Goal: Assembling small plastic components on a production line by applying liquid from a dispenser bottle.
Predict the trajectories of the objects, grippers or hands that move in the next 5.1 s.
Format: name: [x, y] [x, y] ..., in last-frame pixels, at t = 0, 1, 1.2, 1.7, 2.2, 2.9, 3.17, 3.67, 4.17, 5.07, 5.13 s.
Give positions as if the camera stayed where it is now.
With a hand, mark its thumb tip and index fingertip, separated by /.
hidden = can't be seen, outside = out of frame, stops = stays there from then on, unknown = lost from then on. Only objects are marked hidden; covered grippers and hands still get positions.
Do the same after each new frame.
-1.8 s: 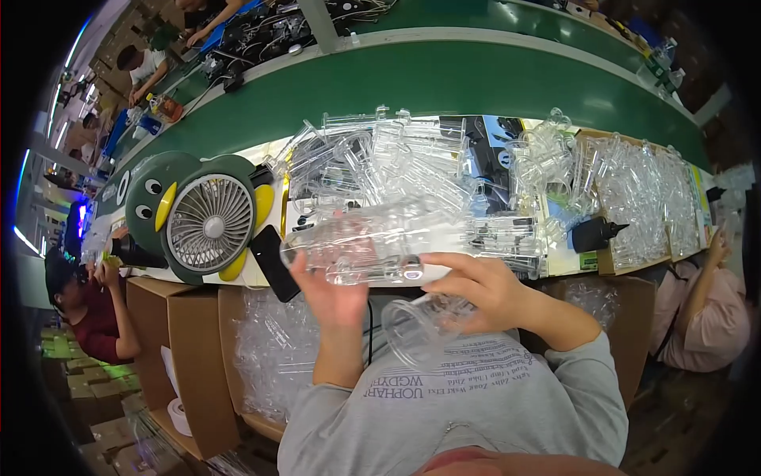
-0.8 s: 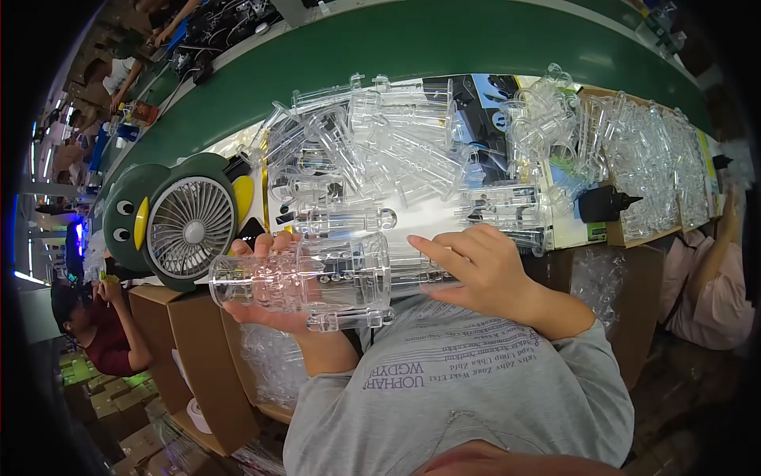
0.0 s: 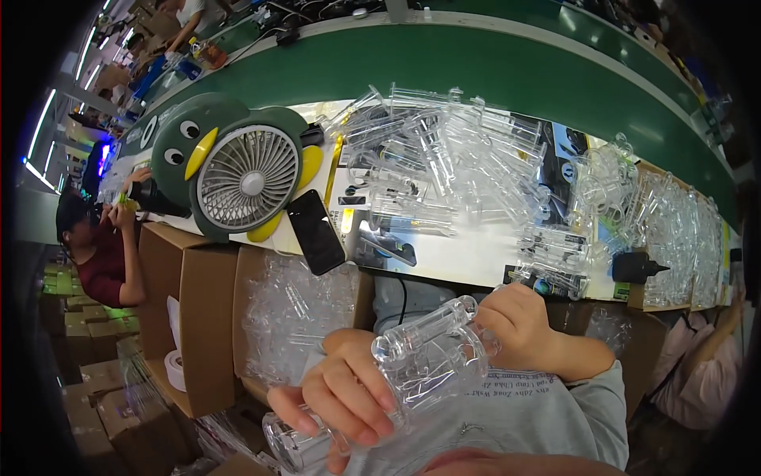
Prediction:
large clear plastic barrel body: [386, 387] [403, 374] [407, 356] [431, 305] [495, 67] [475, 57] [478, 60] [442, 58] stops
clear plastic flared tube piece: [485, 337] [495, 331] [512, 314] [538, 289] [609, 128] [536, 67] [537, 70] [508, 68] stops
left hand: [356, 468]/[311, 425] [357, 452]/[322, 402] [354, 431]/[326, 367] [391, 385]/[363, 281] [414, 291]/[419, 267] [428, 265]/[422, 272] [429, 261]/[423, 266] [431, 256]/[425, 262] [425, 257]/[420, 264] [328, 268]/[320, 252] [328, 270]/[322, 256]
right hand: [477, 336]/[480, 319] [495, 326]/[485, 308] [506, 322]/[506, 286] [507, 325]/[504, 284] [613, 143]/[593, 68] [513, 73]/[499, 43] [511, 84]/[501, 45] [516, 41]/outside [592, 350]/[605, 306] [656, 431]/[701, 407] [653, 436]/[702, 414]

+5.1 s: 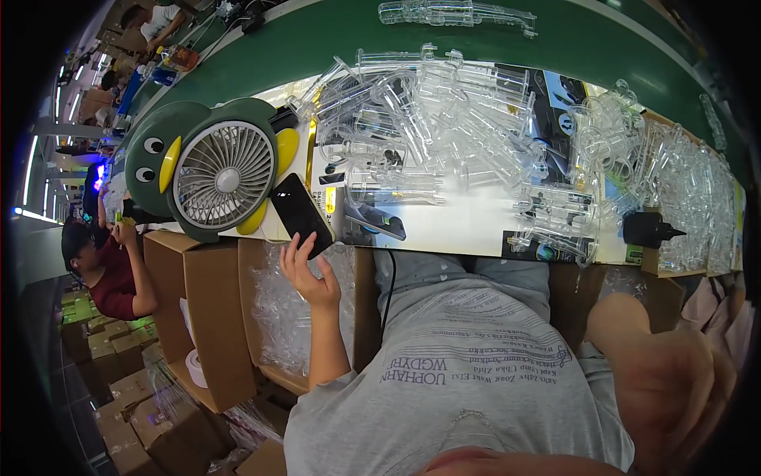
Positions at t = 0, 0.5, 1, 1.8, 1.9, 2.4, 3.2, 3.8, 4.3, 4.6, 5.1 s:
black dispenser bottle: [646, 230] [646, 230] [646, 230] [646, 230] [646, 230] [646, 230] [646, 230] [643, 241] [662, 252] [654, 224] [669, 236]
clear plastic flared tube piece: [553, 244] [553, 244] [553, 244] [553, 244] [553, 244] [553, 244] [553, 244] [568, 237] [552, 260] [471, 253] [452, 248]
left hand: [319, 253]/[311, 239] [312, 257]/[302, 246] [340, 233]/[291, 235] [312, 244]/[283, 235] [307, 251]/[279, 243] [357, 214]/[338, 201] [419, 253]/[411, 238] [553, 257]/[570, 231] [536, 270]/[548, 245] [485, 279]/[495, 233] [469, 270]/[473, 229]

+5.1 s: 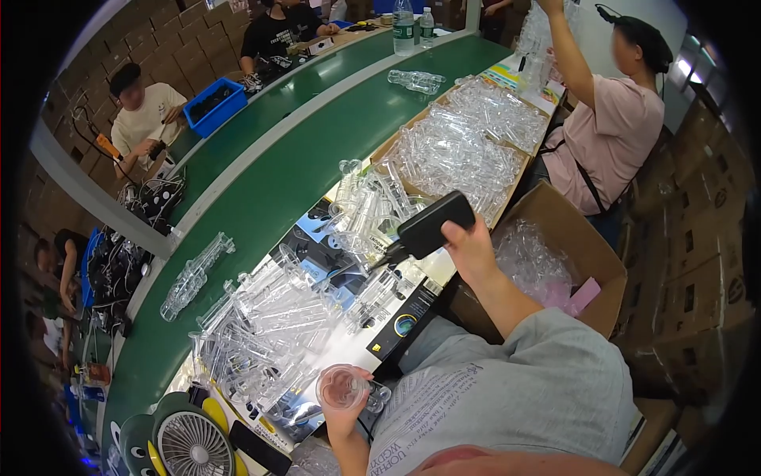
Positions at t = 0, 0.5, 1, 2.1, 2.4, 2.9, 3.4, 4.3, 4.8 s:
black dispenser bottle: [433, 226] [432, 230] [429, 235] [402, 294] [400, 325] [400, 337] [396, 340] [389, 333] [385, 329]
clear plastic flared tube piece: [348, 389] [352, 387] [354, 387] [346, 384] [335, 384] [342, 388] [343, 391] [343, 398] [346, 409]
left hand: [371, 390]/[345, 368] [375, 387]/[351, 366] [378, 388]/[353, 366] [373, 392]/[321, 358] [372, 384]/[317, 370] [363, 379]/[325, 377] [363, 380]/[324, 383] [364, 390]/[323, 386] [369, 389]/[318, 396]
right hand: [443, 225]/[442, 209] [444, 205]/[419, 208] [429, 225]/[414, 218] [413, 288]/[401, 250] [407, 330]/[395, 291] [406, 346]/[391, 310] [401, 351]/[384, 318] unknown

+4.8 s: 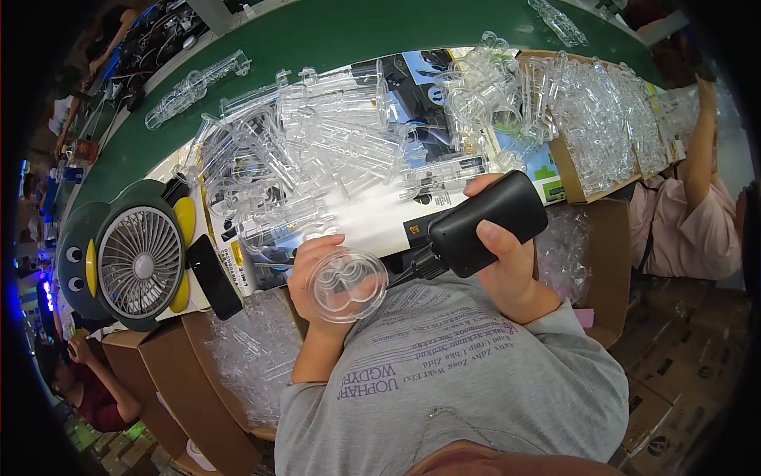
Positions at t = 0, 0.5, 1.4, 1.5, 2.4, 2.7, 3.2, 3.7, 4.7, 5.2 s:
black dispenser bottle: [485, 225] [488, 224] [493, 223] [494, 224] [491, 231] [499, 227] [503, 225] [495, 224] [482, 213] [511, 189]
clear plastic flared tube piece: [348, 284] [348, 282] [351, 277] [354, 280] [348, 274] [351, 275] [353, 280] [355, 288] [362, 307] [331, 290]
left hand: [389, 275]/[329, 254] [378, 271]/[336, 248] [374, 268]/[330, 245] [371, 265]/[336, 240] [370, 267]/[338, 243] [367, 269]/[340, 243] [362, 291]/[327, 253] [348, 296]/[333, 255] [358, 311]/[354, 272] [325, 292]/[320, 248]
right hand: [479, 229]/[470, 189] [482, 227]/[473, 186] [490, 226]/[484, 182] [489, 227]/[487, 183] [481, 238]/[480, 190] [491, 234]/[494, 184] [498, 230]/[497, 182] [487, 229]/[480, 187] [477, 214]/[460, 179] [538, 179]/[503, 153]

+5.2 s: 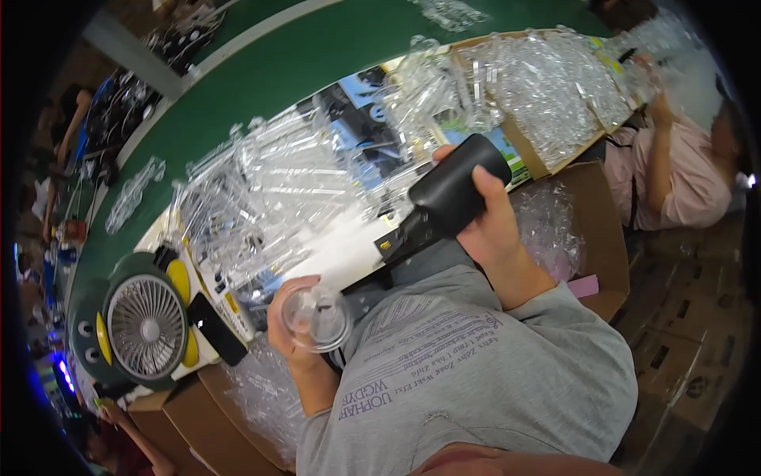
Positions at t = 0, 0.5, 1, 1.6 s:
black dispenser bottle: [458, 187] [520, 142] [524, 159] [502, 150]
clear plastic flared tube piece: [316, 319] [316, 300] [321, 294] [325, 288]
left hand: [309, 323]/[299, 284] [316, 302]/[296, 266] [319, 299]/[302, 262] [320, 293]/[311, 257]
right hand: [480, 169]/[444, 154] [541, 160]/[515, 137] [510, 161]/[517, 149] [493, 171]/[515, 157]

